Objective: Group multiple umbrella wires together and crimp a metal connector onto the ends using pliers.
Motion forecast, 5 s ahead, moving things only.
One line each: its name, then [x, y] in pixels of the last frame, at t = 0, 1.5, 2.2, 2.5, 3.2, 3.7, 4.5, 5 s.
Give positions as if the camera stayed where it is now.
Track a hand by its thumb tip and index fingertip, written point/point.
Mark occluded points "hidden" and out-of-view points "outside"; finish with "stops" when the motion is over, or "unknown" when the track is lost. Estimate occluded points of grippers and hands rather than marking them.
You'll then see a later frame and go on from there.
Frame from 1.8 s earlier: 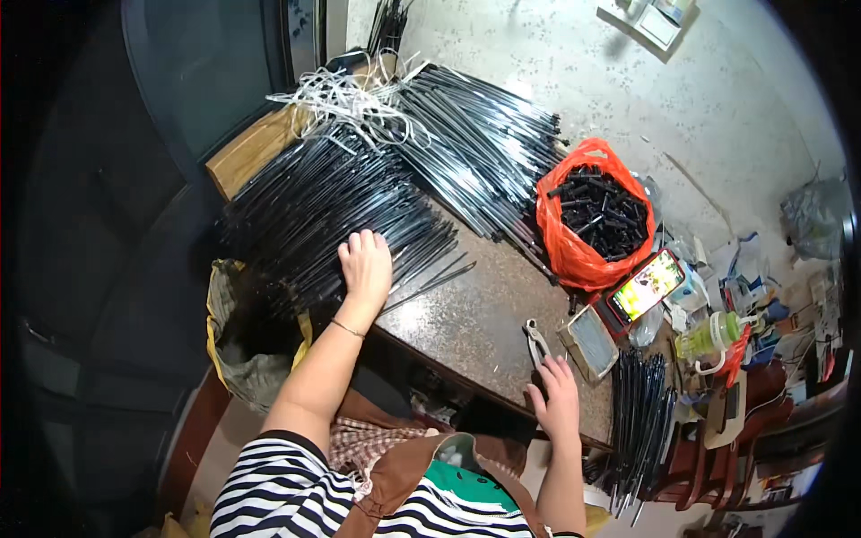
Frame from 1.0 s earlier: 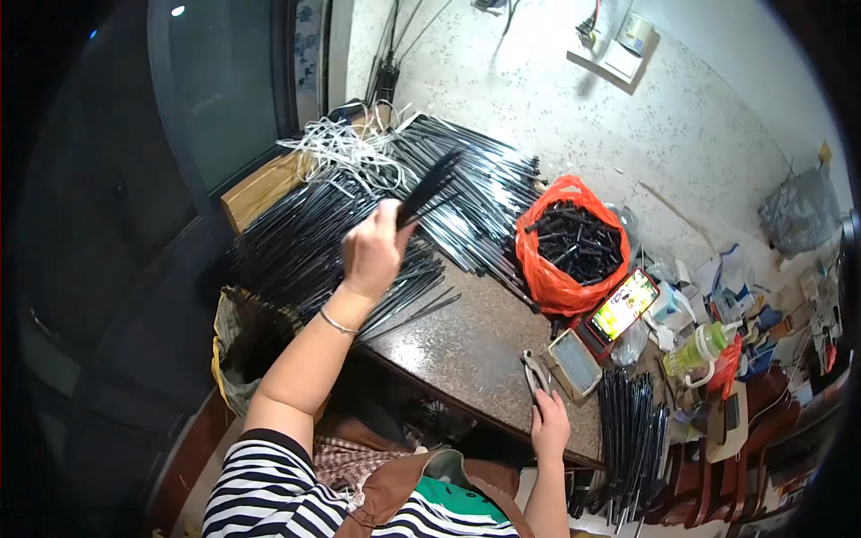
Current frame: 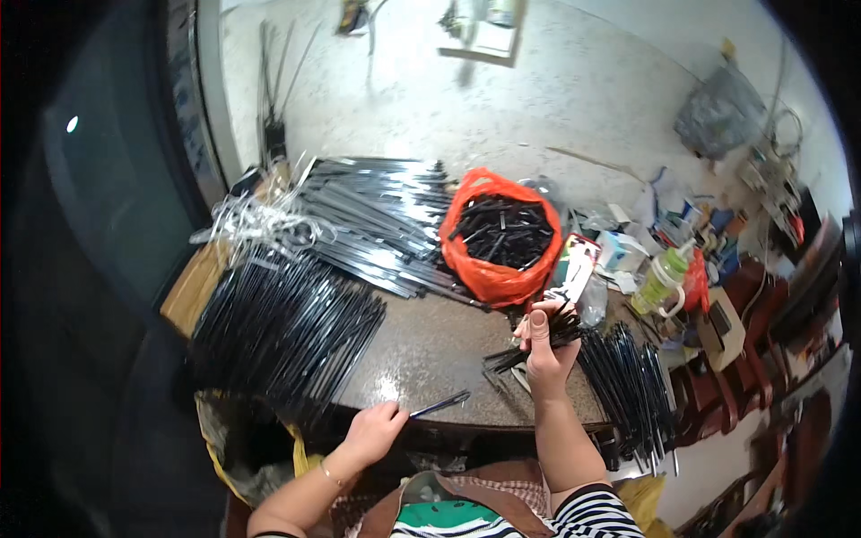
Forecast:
bundle of black umbrella ribs: [541, 343] [468, 400] [457, 394] [471, 409] [479, 381] [457, 373] [474, 370] [463, 366]
left hand: [408, 437]/[412, 421] [480, 508]/[465, 509] [469, 350]/[485, 349] [508, 441]/[512, 446] [483, 425]/[475, 412] [482, 404]/[490, 387] [475, 407]/[483, 392] [458, 385]/[466, 374]
right hand: [549, 327]/[549, 327] [494, 451]/[486, 467] [478, 512]/[475, 512] [534, 427]/[552, 368] [501, 357]/[504, 359] [476, 420]/[481, 423] [496, 413]/[494, 419] [510, 413]/[506, 420]

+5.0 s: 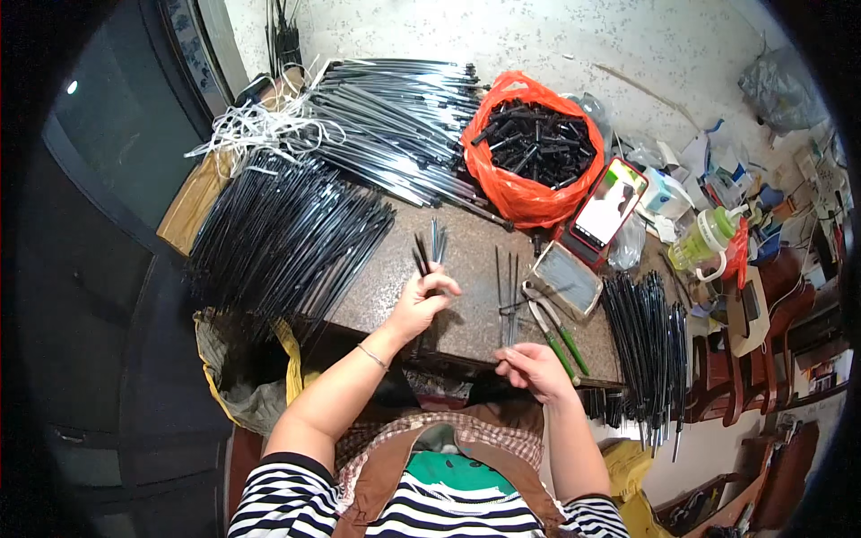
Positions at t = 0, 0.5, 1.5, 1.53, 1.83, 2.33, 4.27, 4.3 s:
bundle of black umbrella ribs: [468, 296] [474, 311] [466, 317] [464, 316] [454, 311] [461, 310] stops
left hand: [461, 319]/[472, 307] [497, 343]/[510, 332] [487, 341]/[497, 325] [489, 347]/[500, 327] [479, 319]/[487, 308] [484, 328]/[494, 320] [496, 348]/[507, 339] [498, 346]/[510, 339]
right hand: [515, 363]/[510, 371] [496, 355]/[526, 323] [488, 309]/[512, 267] [484, 312]/[502, 265] [488, 345]/[500, 315] [459, 380]/[459, 374] [481, 277]/[488, 246] [503, 266]/[501, 248]

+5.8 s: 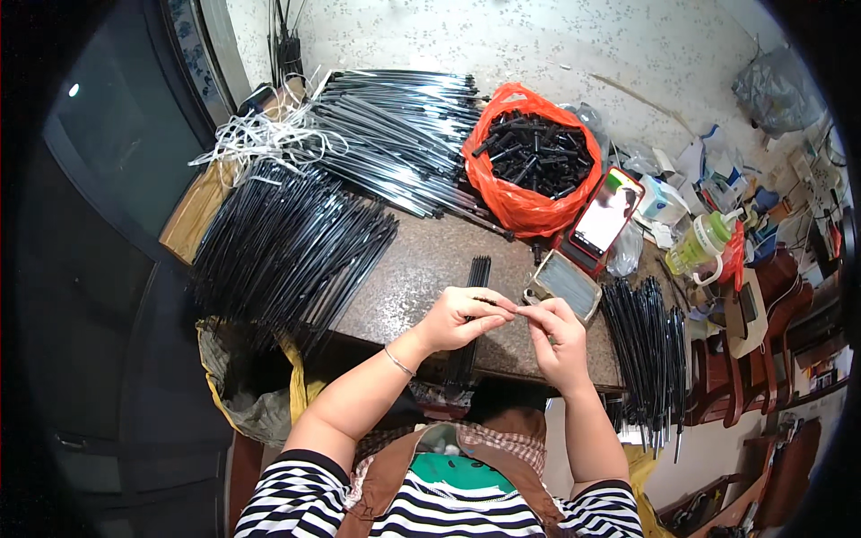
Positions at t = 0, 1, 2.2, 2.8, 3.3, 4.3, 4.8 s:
bundle of black umbrella ribs: [470, 320] [461, 332] [424, 406] [421, 405] [418, 404] [413, 408] [409, 397]
thin silver binding wire: [517, 311] hidden [381, 465] [377, 467] [374, 468] [374, 468] hidden
thin silver binding wire: hidden hidden [583, 290] [489, 337] [477, 343] [473, 341] hidden
left hand: [512, 330]/[519, 328] [482, 372]/[497, 355] [443, 448]/[460, 403] unknown
right hand: [544, 338]/[533, 322] [486, 347]/[474, 333] [588, 304]/[590, 301] [507, 363]/[504, 353] [501, 367]/[499, 361] [509, 369]/[502, 358] [481, 379]/[472, 363]

